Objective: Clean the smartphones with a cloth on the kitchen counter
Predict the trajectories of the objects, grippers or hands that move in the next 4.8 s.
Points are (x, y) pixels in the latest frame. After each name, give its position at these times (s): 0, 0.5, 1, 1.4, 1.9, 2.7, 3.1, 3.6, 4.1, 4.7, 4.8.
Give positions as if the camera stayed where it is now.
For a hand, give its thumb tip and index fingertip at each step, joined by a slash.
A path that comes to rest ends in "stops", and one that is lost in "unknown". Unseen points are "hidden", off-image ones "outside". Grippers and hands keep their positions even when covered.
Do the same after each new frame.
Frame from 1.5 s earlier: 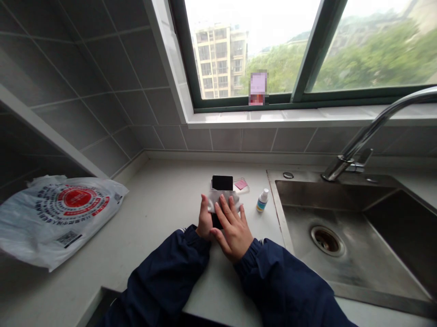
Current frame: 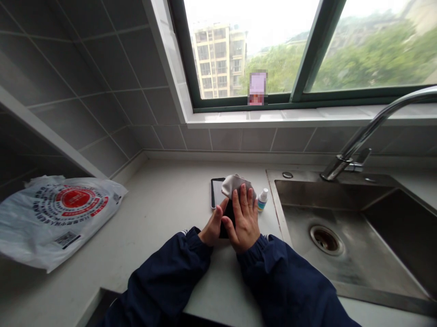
black smartphone: (231, 211) (231, 206) (220, 200) (213, 195) (211, 195) (220, 198) (231, 206) (231, 210) (221, 200) (213, 195) (214, 195)
grey cleaning cloth: (237, 188) (230, 196) (221, 204) (217, 208) (216, 209) (219, 205) (230, 193) (237, 188) (221, 198) (213, 206) (214, 206)
left hand: (219, 204)/(235, 195) (212, 200)/(232, 194) (198, 193)/(217, 188) (189, 189)/(212, 182) (187, 190)/(208, 182) (198, 192)/(220, 186) (209, 198)/(231, 192) (218, 205)/(234, 194) (202, 194)/(219, 188) (192, 190)/(212, 184) (193, 190)/(212, 183)
right hand: (226, 215)/(237, 192) (220, 222)/(221, 198) (211, 233)/(208, 210) (212, 235)/(205, 219) (210, 238)/(204, 219) (211, 234)/(210, 210) (217, 223)/(225, 198) (227, 216)/(236, 192) (217, 225)/(218, 201) (211, 234)/(210, 210) (211, 236)/(209, 211)

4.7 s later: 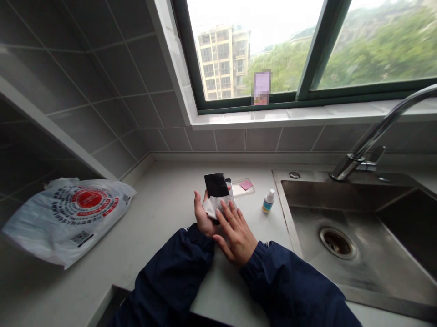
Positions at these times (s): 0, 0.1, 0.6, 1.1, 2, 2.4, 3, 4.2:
black smartphone: (218, 195) (219, 195) (234, 207) (233, 209) (217, 197) (219, 196) (234, 212) (240, 214)
grey cleaning cloth: (218, 207) (220, 207) (235, 195) (237, 194) (222, 212) (224, 210) (242, 192) (240, 192)
left hand: (197, 191)/(217, 184) (199, 190)/(218, 184) (215, 198)/(237, 193) (218, 200)/(238, 194) (194, 190)/(216, 183) (198, 190)/(219, 184) (221, 203)/(239, 194) (237, 212)/(247, 193)
right hand: (218, 235)/(216, 211) (217, 236)/(215, 212) (220, 228)/(229, 201) (224, 224)/(229, 198) (218, 237)/(210, 225) (219, 236)/(211, 218) (228, 222)/(236, 196) (243, 215)/(244, 191)

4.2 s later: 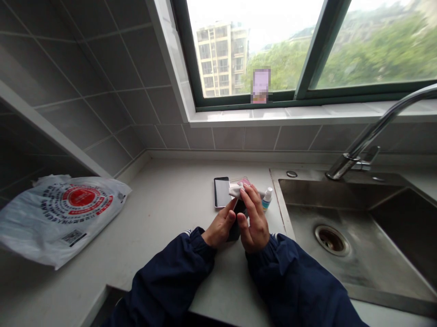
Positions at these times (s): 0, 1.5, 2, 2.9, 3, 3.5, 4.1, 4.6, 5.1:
black smartphone: (238, 213) (236, 212) (235, 210) (224, 203) (222, 202) (215, 195) (213, 196) (216, 195) (207, 192)
grey cleaning cloth: (238, 191) (243, 190) (243, 188) (226, 193) (224, 195) (217, 205) (219, 211) (221, 207) (215, 207)
left hand: (235, 211)/(245, 192) (229, 211)/(240, 191) (225, 207)/(238, 189) (209, 193)/(223, 185) (207, 192)/(222, 185) (196, 188)/(211, 182) (190, 186)/(214, 180) (193, 187)/(213, 181) (186, 188)/(206, 178)
right hand: (241, 213)/(243, 189) (239, 215)/(248, 190) (236, 217)/(245, 192) (229, 221)/(229, 199) (228, 222)/(226, 200) (224, 226)/(217, 210) (221, 228)/(211, 221) (214, 235)/(210, 214) (218, 230)/(219, 205)

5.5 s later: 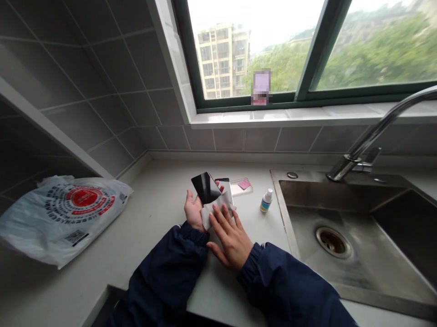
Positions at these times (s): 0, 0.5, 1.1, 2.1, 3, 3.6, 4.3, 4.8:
black smartphone: (210, 193) (212, 195) (212, 193) (209, 193) (212, 194) (226, 195) (237, 211) (234, 200)
grey cleaning cloth: (216, 212) (218, 207) (219, 204) (217, 206) (221, 207) (230, 205) (245, 193) (234, 201)
left hand: (191, 189)/(214, 182) (201, 189)/(218, 183) (198, 185)/(218, 183) (201, 188)/(218, 189) (203, 187)/(222, 189) (215, 192)/(237, 193) (228, 200)/(245, 194) (215, 195)/(236, 194)
right hand: (211, 242)/(210, 215) (213, 236)/(220, 208) (214, 235)/(222, 207) (212, 240)/(220, 209) (224, 229)/(223, 205) (215, 234)/(218, 206) (228, 220)/(240, 195) (220, 227)/(224, 201)

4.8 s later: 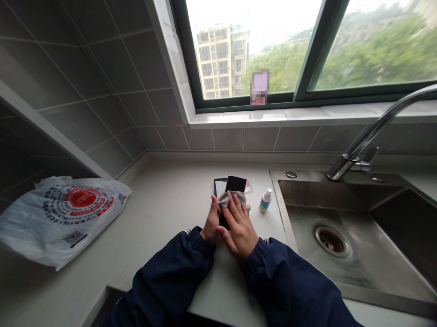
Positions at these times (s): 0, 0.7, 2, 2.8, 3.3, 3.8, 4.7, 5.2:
black smartphone: (233, 200) (218, 195) (233, 209) (225, 199) (219, 195) (219, 196) (236, 192) (241, 193)
grey cleaning cloth: (233, 201) (222, 210) (241, 192) (225, 203) (224, 208) (228, 241) (238, 237) (239, 235)
left hand: (214, 195)/(235, 193) (198, 188)/(222, 182) (227, 200)/(240, 193) (210, 191)/(225, 186) (202, 189)/(221, 183) (200, 188)/(218, 180) (219, 192)/(218, 185) (226, 202)/(213, 185)
right hand: (220, 227)/(224, 200) (221, 228)/(212, 220) (228, 218)/(236, 194) (222, 224)/(221, 204) (225, 221)/(218, 217) (225, 215)/(222, 226) (238, 203)/(236, 214) (240, 200)/(239, 211)

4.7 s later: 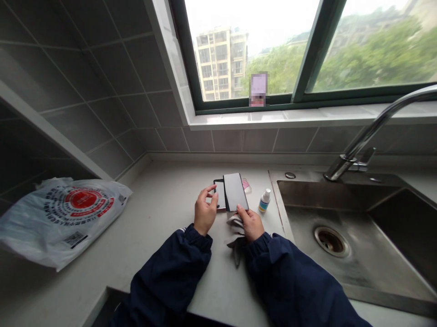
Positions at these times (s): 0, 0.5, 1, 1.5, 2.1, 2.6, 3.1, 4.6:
left hand: (218, 193)/(217, 186) (225, 202)/(213, 185) (223, 199)/(205, 187) (221, 199)/(220, 194) (220, 201)/(215, 195) (216, 200)/(213, 191) (214, 195)/(213, 191) (214, 197)/(225, 190)

